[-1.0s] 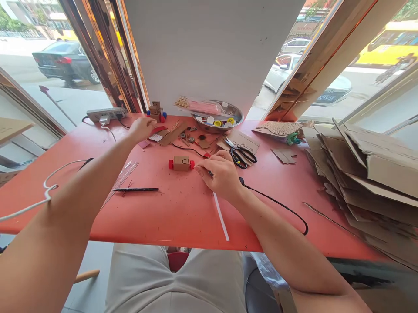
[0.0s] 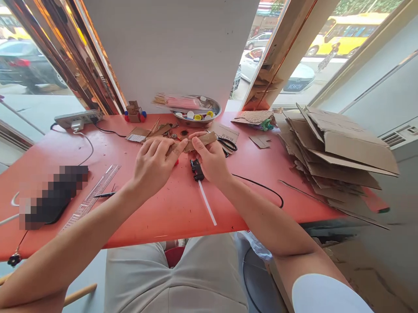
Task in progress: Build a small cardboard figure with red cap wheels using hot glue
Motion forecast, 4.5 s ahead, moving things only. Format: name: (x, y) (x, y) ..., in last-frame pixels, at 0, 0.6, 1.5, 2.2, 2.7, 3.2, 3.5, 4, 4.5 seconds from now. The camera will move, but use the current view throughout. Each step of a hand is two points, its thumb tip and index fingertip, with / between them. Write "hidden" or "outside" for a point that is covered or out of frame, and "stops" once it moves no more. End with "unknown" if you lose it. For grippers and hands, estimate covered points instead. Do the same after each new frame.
brown cardboard strip: (196, 143) (191, 159) (171, 171) (171, 180) (147, 160) (125, 142) (137, 151) (148, 159) (141, 163)
black-handled scissors: (225, 144) (225, 144) (225, 144) (216, 142) (220, 144) (225, 120) (178, 150) (173, 165) (168, 174)
left hand: (169, 150)/(185, 143) (194, 160)/(185, 168) (184, 151)/(175, 175) (192, 155)/(180, 178) unknown
right hand: (190, 133)/(187, 137) (192, 133)/(184, 145) (169, 156)/(188, 174) (219, 146)/(219, 145) (223, 156)/(223, 155) (215, 110)/(216, 131) (176, 150)/(183, 162) (161, 166)/(177, 178) (157, 174)/(171, 187)

